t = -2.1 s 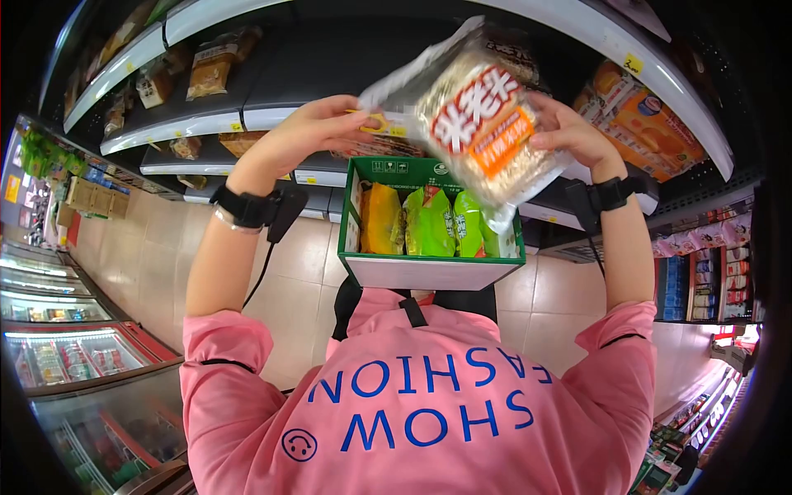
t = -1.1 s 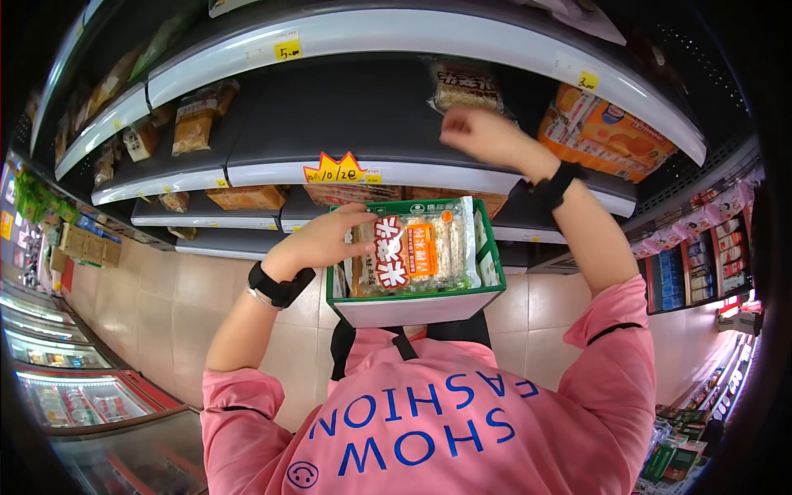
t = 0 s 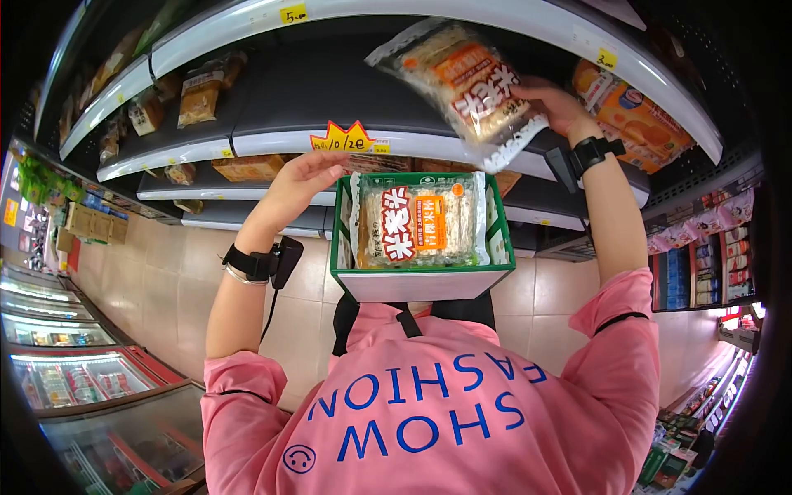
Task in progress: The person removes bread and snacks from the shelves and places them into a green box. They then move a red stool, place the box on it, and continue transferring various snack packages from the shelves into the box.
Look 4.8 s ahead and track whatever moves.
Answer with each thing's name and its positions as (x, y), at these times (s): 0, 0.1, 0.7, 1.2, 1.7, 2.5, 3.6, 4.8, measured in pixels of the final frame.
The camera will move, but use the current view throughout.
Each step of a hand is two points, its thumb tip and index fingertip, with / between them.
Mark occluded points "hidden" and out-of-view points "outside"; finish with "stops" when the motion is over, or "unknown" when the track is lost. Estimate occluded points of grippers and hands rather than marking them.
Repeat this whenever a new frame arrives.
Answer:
clear rice cracker bag with orange label: (460, 87) (447, 107) (423, 225) (423, 221) (424, 216) (424, 216) (432, 247) (477, 55)
green cardboard box: (422, 238) (422, 238) (422, 238) (422, 238) (420, 239) (417, 251) (423, 254) (423, 254)
left hand: (342, 171)/(350, 159) (337, 163)/(345, 152) (362, 208)/(361, 166) (368, 218)/(364, 168) (337, 208)/(333, 177) (334, 243)/(334, 225) (372, 207)/(380, 203) (369, 205)/(376, 203)
right hand: (511, 89)/(501, 86) (507, 105)/(492, 91) (464, 202)/(445, 186) (473, 176)/(468, 166) (501, 216)/(496, 215) (495, 250)/(493, 251) (476, 238)/(481, 208) (497, 39)/(495, 38)

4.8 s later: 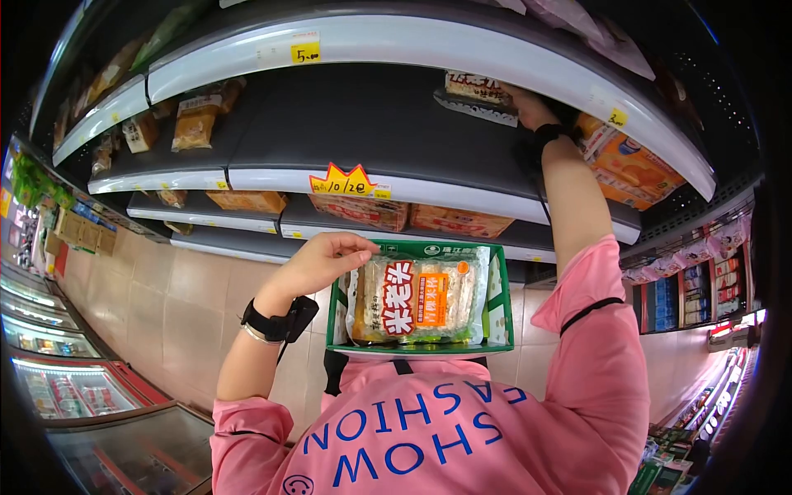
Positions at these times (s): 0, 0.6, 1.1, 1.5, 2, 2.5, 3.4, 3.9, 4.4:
clear rice cracker bag with orange label: (478, 94) (473, 95) (421, 137) (416, 178) (405, 114) (476, 97) (472, 96) (473, 98) (470, 107)
left hand: (369, 256)/(376, 252) (358, 251)/(359, 237) (304, 112)/(313, 116) (384, 157)/(381, 150) (380, 109)/(384, 103) (398, 201)/(405, 183) (361, 260)/(358, 229) (363, 248)/(350, 248) (361, 238)/(353, 240)
right hand: (499, 78)/(497, 77) (479, 81)/(491, 75) (466, 120)/(444, 94) (447, 151)/(427, 117) (447, 93)/(439, 107) (509, 81)/(512, 73) (489, 76)/(493, 73) (486, 80)/(495, 75) (432, 206)/(423, 190)

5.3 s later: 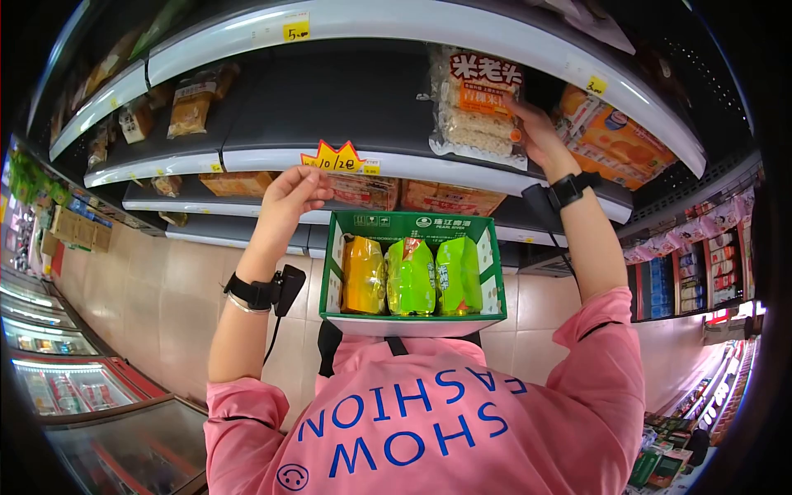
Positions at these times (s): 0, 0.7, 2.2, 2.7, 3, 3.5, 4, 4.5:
clear rice cracker bag with orange label: (478, 103) (468, 104) (422, 79) stops
yellow snack bag: (364, 275) (364, 275) (369, 259) (376, 227) (335, 196) (264, 112) (246, 82) (261, 73)
left hand: (314, 174)/(323, 175) (356, 210)/(360, 204) (338, 253)/(326, 213) (323, 258)/(355, 185) (301, 228)/(334, 185) (271, 143)/(245, 119) (261, 94)/(232, 91) (274, 86)/(234, 86)
right hand: (504, 99)/(496, 99) (491, 100)/(512, 89) (410, 256)/(404, 255) (425, 195)/(418, 189) (379, 120)/(359, 106) (286, 117)/(293, 101) (309, 99)/(315, 82) (400, 164)/(391, 148)

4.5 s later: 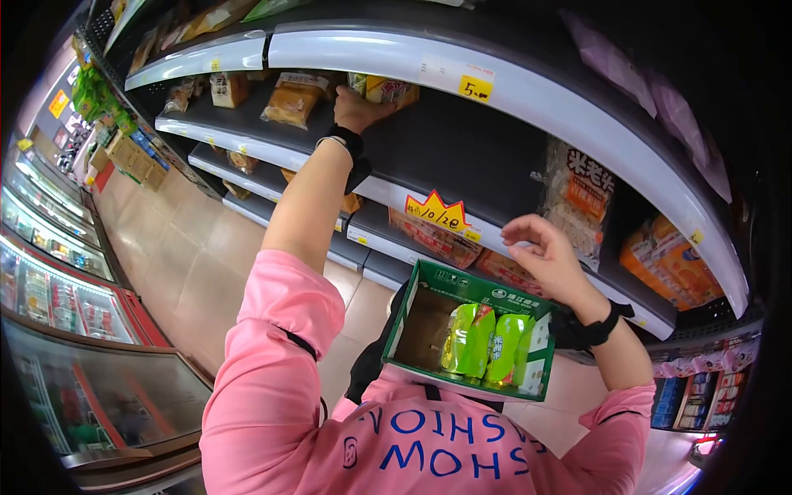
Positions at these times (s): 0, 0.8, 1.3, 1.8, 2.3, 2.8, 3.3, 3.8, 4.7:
green snack bag: (468, 339) (468, 339) (469, 347) (467, 347) (465, 344) (488, 319) (497, 276) (451, 169) (464, 107)
left hand: (392, 107)/(348, 91) (389, 108)/(369, 99) (393, 111)/(375, 106) (418, 366)/(433, 336) (406, 388)/(435, 379) (413, 384)/(427, 368) (445, 316)/(458, 216) (431, 189)/(424, 148) (435, 281)/(446, 269)
right hand: (512, 250)/(507, 231) (521, 318)/(515, 305) (490, 325)/(471, 318) (488, 332)/(487, 330) (486, 330)/(489, 325) (523, 312)/(534, 303) (556, 261)/(557, 259) (503, 178)/(488, 156) (472, 102)/(475, 86)

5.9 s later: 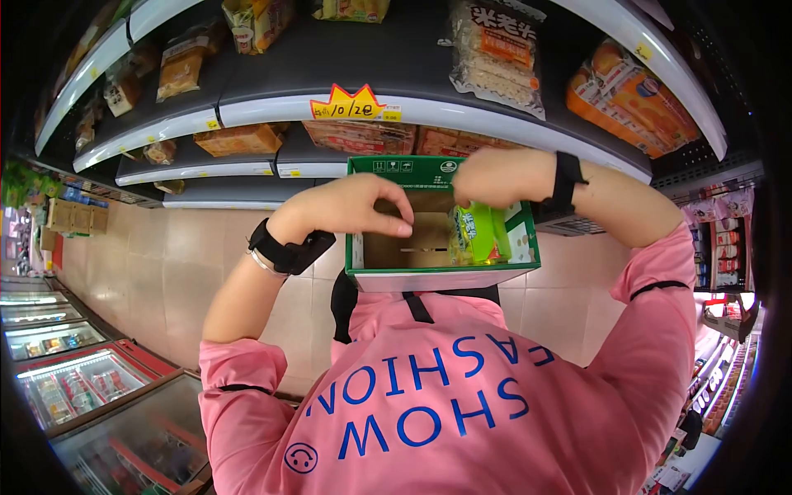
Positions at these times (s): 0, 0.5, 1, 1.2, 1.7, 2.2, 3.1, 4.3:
green snack bag: (478, 234) (479, 234) (453, 221) (465, 196) (415, 123) (339, 130) (327, 19) (336, 19)
left hand: (405, 236)/(405, 221) (403, 289)/(414, 268) (418, 256)/(399, 239) (413, 236)/(396, 170) (351, 135)/(357, 98) (317, 97)/(369, 87) (305, 21)/(297, 6) (355, 184)/(324, 157)
right hand: (484, 198)/(475, 199) (483, 216)/(478, 213) (471, 203)/(472, 193) (483, 170)/(485, 162) (471, 40)/(463, 53) (397, 120)/(349, 50) outside (462, 176)/(452, 155)

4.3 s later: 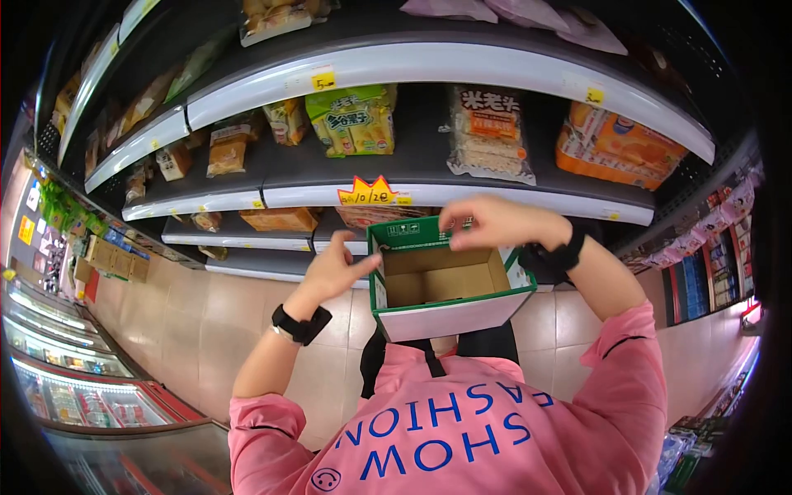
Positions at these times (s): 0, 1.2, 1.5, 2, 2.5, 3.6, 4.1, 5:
large orange Daliyuan pie pack: (618, 147) (621, 151) (609, 148) (614, 154) (612, 168) (529, 239) (536, 238) (546, 228)
left hand: (374, 258)/(350, 236) (456, 295)/(431, 247) (536, 192)/(521, 144) (600, 151)/(568, 128) (606, 134)/(572, 127) (460, 307)/(440, 247) (467, 327)/(452, 251) (483, 255)/(464, 222)
right hand: (454, 246)/(447, 230) (665, 185)/(680, 172) (664, 169)/(677, 161) (661, 168)/(665, 159) (672, 174)/(668, 171) (618, 273)/(635, 243) (622, 291)/(632, 260) (634, 264)/(635, 242)

